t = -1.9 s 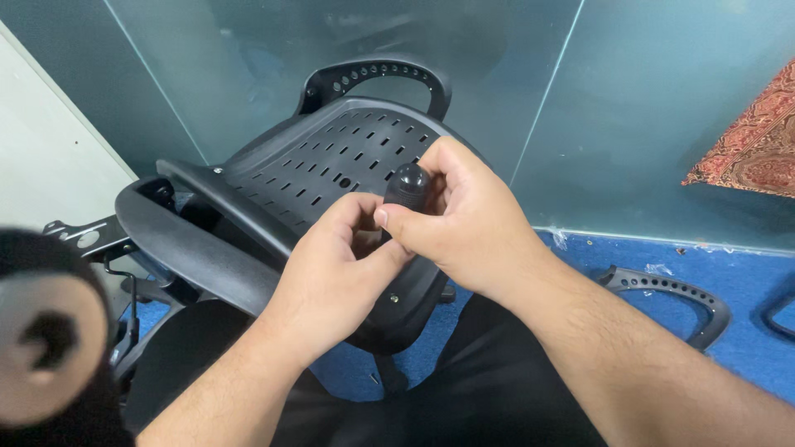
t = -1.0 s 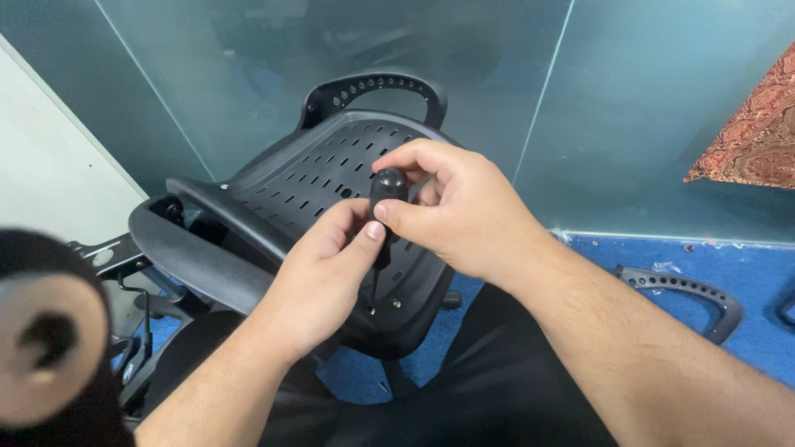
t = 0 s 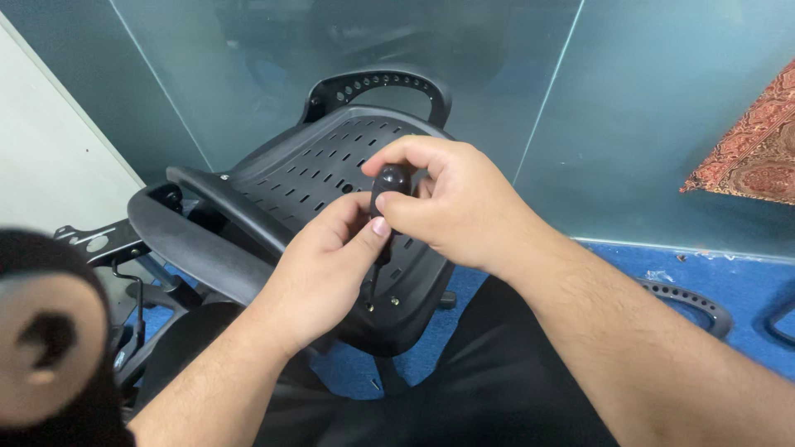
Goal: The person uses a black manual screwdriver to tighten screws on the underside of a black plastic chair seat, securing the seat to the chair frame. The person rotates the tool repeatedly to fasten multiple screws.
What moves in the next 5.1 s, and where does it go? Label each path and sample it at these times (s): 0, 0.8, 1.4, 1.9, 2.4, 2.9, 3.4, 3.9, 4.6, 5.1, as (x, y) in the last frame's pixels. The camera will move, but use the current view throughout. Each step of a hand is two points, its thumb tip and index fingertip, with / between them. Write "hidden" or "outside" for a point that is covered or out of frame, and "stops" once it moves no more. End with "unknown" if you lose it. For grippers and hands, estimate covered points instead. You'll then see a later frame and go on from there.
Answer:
left hand: (390, 217)/(403, 208) (408, 257)/(399, 233) (396, 243)/(392, 217) (400, 237)/(393, 229) (399, 238)/(395, 217) (397, 240)/(401, 211) (407, 232)/(404, 212) (404, 227)/(402, 206) (402, 234)/(402, 225) (400, 239)/(391, 230)
right hand: (373, 201)/(367, 177) (379, 217)/(407, 208) (380, 207)/(405, 184) (384, 206)/(409, 188) (385, 207)/(407, 188) (383, 195)/(398, 178) (387, 209)/(388, 181) (382, 203)/(396, 182) (385, 205)/(406, 186) (380, 208)/(403, 186)

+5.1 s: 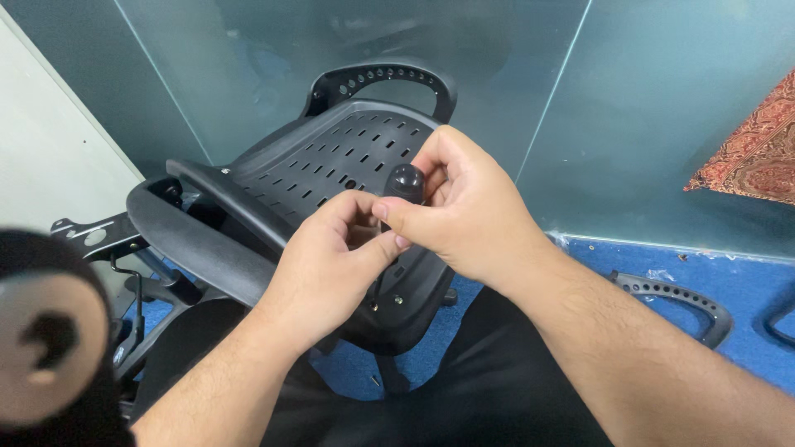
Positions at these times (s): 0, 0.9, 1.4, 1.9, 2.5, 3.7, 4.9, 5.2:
black screwdriver: (397, 211) (392, 206) (398, 209) (399, 208) (398, 211) (412, 205) (408, 195) (411, 193)
black office chair with perforated plastic shell: (320, 199) (320, 199) (320, 199) (320, 199) (320, 199) (334, 200) (354, 195) (354, 196)
left hand: (403, 237)/(393, 228) (404, 222)/(396, 197) (386, 214)/(402, 200) (393, 224)/(408, 214) (402, 244)/(408, 223) (363, 324)/(355, 240) (407, 260)/(387, 212) (394, 272)/(331, 246)
right hand: (384, 206)/(407, 184) (384, 194)/(391, 168) (388, 200)/(382, 172) (397, 206)/(382, 171) (388, 209)/(382, 181) (393, 220)/(391, 196) (394, 210)/(385, 184) (400, 208)/(391, 182)

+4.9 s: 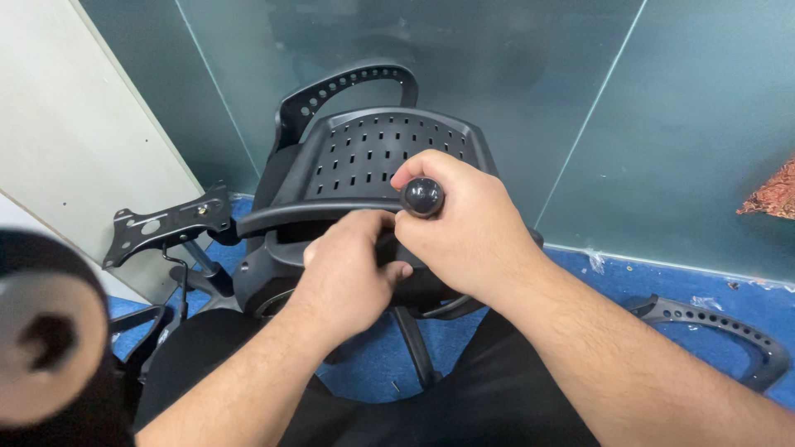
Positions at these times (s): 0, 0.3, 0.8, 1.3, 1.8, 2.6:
black screwdriver: (421, 204) (424, 202) (430, 204) (432, 206) (448, 207) (465, 202)
left hand: (419, 268)/(402, 219) (405, 278)/(346, 249) (397, 302)/(411, 244) (388, 277)/(351, 260) (408, 319)/(385, 260) (396, 323)/(378, 279)
right hand: (407, 218)/(400, 193) (413, 216)/(406, 190) (415, 215)/(409, 186) (418, 216)/(418, 185) (430, 221)/(434, 197) (454, 203)/(463, 187)

